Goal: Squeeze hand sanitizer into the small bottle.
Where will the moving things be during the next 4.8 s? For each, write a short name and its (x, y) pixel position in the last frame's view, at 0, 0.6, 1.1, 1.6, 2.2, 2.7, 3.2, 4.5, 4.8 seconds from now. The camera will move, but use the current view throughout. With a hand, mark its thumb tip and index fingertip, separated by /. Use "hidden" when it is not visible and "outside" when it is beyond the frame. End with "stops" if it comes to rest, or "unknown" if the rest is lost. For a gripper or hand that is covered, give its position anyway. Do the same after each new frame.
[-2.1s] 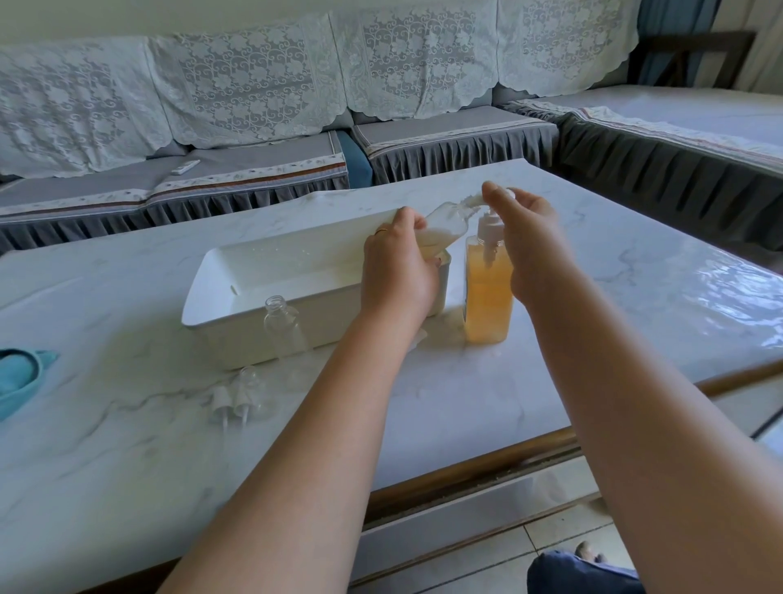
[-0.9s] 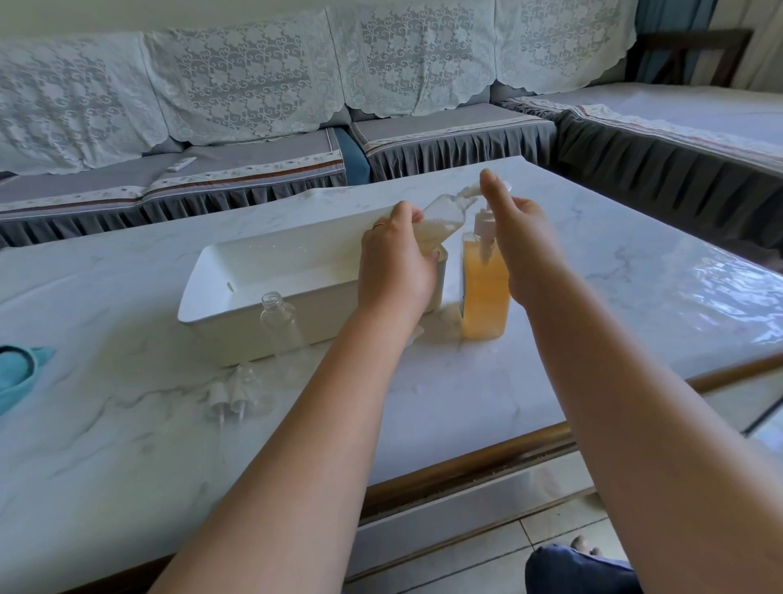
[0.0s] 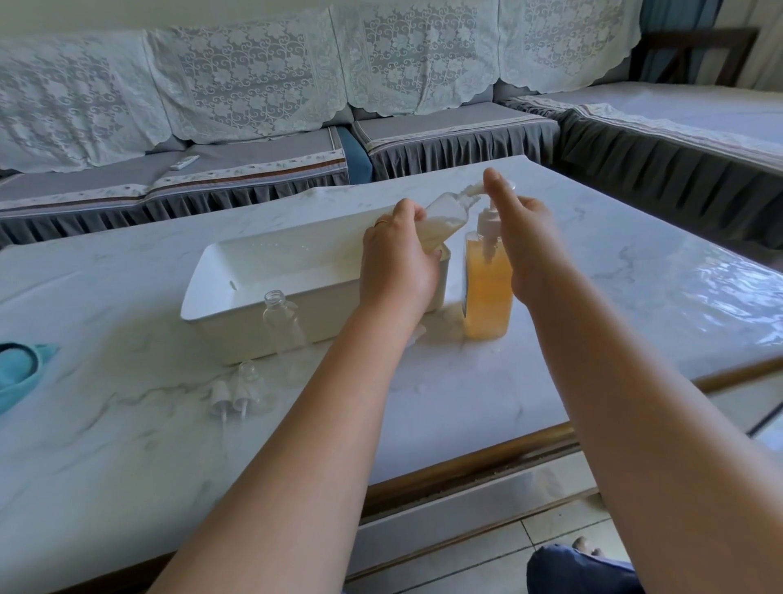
right hand: (486, 165)/(488, 195) (485, 183)/(499, 190) (492, 164)/(489, 197) (487, 175)/(504, 190) (483, 174)/(490, 189) (493, 169)/(488, 203) (484, 189)/(501, 187) (489, 165)/(490, 192) (482, 177)/(499, 185)

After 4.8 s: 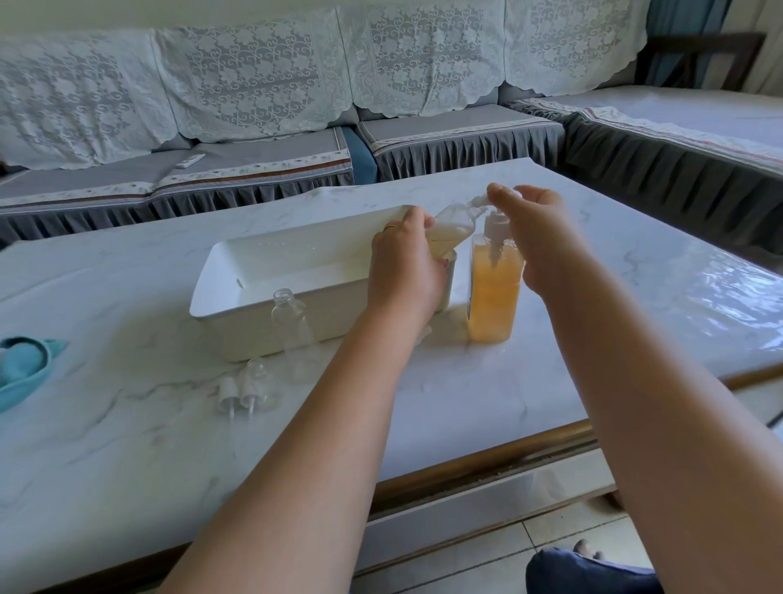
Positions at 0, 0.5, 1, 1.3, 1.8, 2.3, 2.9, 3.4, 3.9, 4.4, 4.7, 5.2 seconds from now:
right hand: (490, 180)/(507, 188) (500, 170)/(494, 200) (489, 186)/(511, 187) (499, 168)/(490, 198) (503, 166)/(491, 200) (494, 180)/(498, 197) (491, 179)/(495, 194) (496, 168)/(490, 199) (487, 194)/(493, 195) (496, 165)/(482, 206) (488, 179)/(488, 199) (493, 169)/(480, 208)

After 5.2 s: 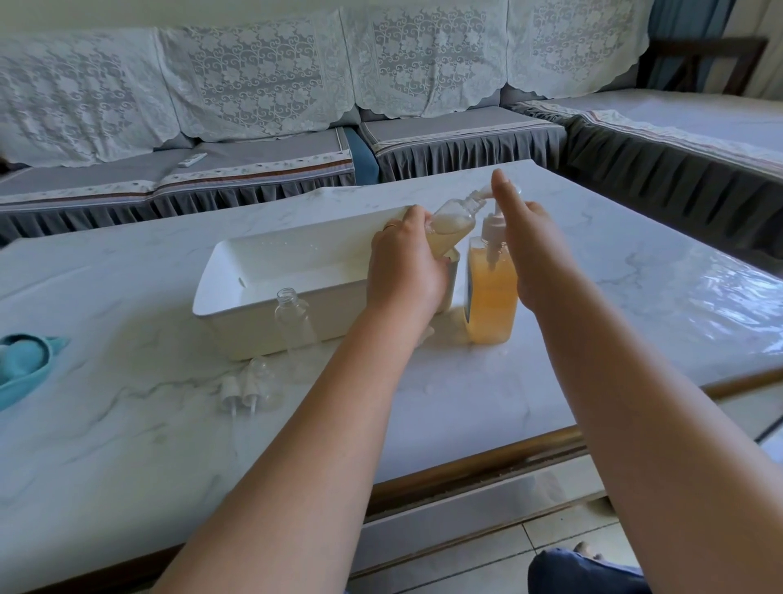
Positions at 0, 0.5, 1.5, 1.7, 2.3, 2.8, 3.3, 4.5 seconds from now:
right hand: (498, 169)/(484, 209) (487, 192)/(497, 196) (483, 186)/(494, 195) (492, 173)/(483, 209) (488, 197)/(498, 191) (495, 166)/(490, 199) (486, 184)/(485, 199) (495, 164)/(486, 202)

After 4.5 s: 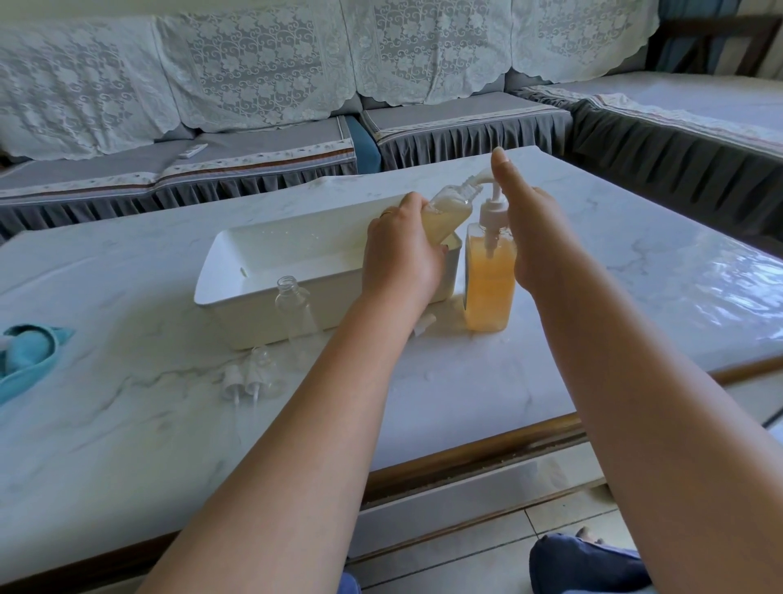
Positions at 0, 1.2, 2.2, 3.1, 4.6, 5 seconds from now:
left hand: (441, 238)/(426, 206) (434, 242)/(427, 208) (428, 247)/(428, 213) (431, 249)/(428, 216) (433, 247)/(427, 216) (445, 239)/(428, 210)
right hand: (497, 147)/(488, 186) (491, 170)/(498, 184) (490, 180)/(495, 183) (487, 182)/(494, 180) (486, 176)/(492, 183) (490, 159)/(480, 194)

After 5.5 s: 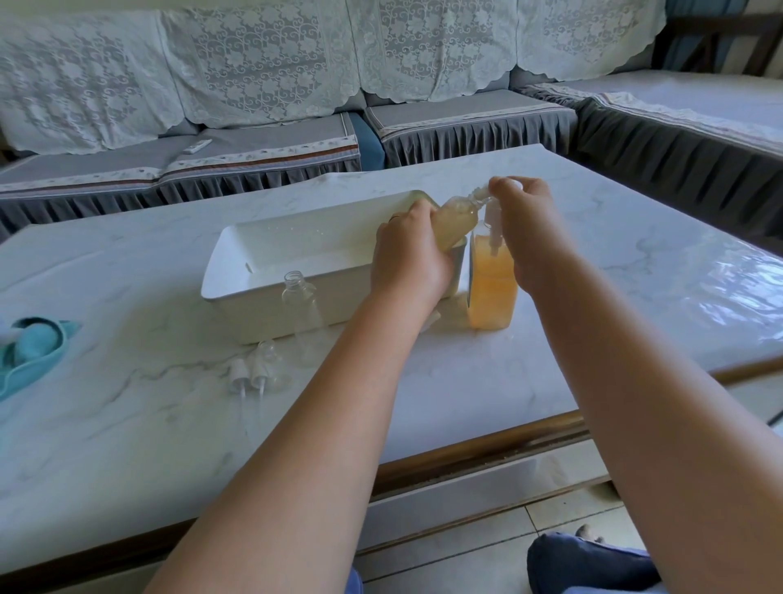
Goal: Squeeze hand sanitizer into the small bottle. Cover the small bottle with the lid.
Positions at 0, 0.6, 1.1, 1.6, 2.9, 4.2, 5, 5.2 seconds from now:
small clear plastic bottle: (448, 227) (445, 219) (448, 220) (451, 224) (387, 285) (383, 300) stops
white spray lid: (432, 318) (432, 318) (432, 318) (432, 318) hidden (381, 237) (388, 244) (391, 239)
left hand: (441, 246)/(435, 217) (448, 236)/(432, 205) (459, 236)/(438, 210) (462, 240)/(442, 215) (409, 307)/(386, 287) (409, 307)/(393, 288) (411, 307)/(406, 284) (410, 306)/(406, 279)
right hand: (491, 179)/(494, 182) (498, 154)/(487, 187) (498, 157)/(488, 189) (501, 160)/(498, 184) (410, 302)/(418, 298) (375, 242)/(369, 237) (377, 246)/(382, 258) (372, 243)/(382, 251)

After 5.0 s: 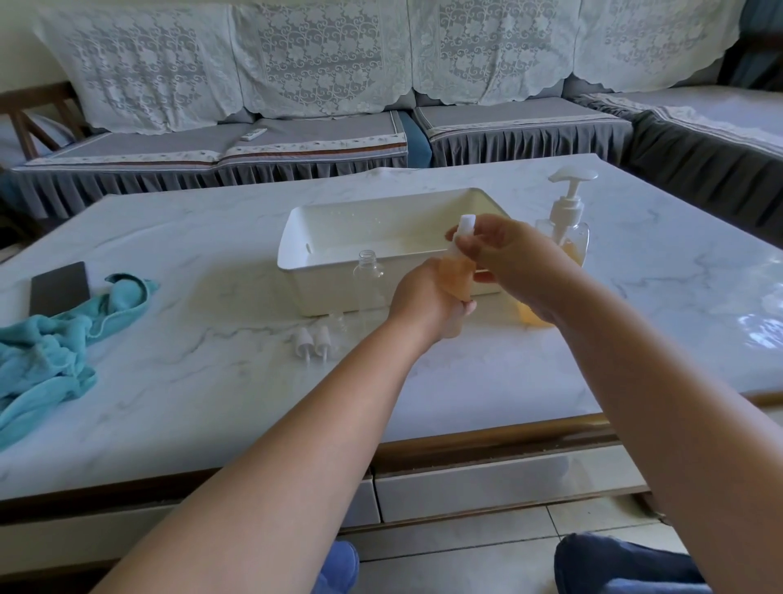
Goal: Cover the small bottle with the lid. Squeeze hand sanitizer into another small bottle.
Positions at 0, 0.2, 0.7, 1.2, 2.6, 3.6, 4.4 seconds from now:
small clear plastic bottle: (455, 284) (457, 282) (459, 285) (456, 287) (429, 290) (423, 279) (423, 279)
small clear plastic bottle: (369, 285) (369, 285) (369, 285) (369, 285) hidden (498, 214) (530, 207)
white spray lid: (465, 230) (469, 226) (471, 232) (466, 233) (438, 238) (421, 239) (421, 239)
left hand: (473, 294)/(467, 273) (472, 293)/(468, 268) (472, 295)/(457, 275) (473, 296)/(459, 271) (378, 277)/(368, 250) (526, 214)/(488, 181) (547, 210)/(541, 171)
right hand: (449, 234)/(451, 245) (446, 230)/(451, 239) (441, 248)/(462, 253) (452, 235)/(457, 250) (421, 246)/(430, 254) (585, 168)/(572, 135) (568, 213)/(559, 168)

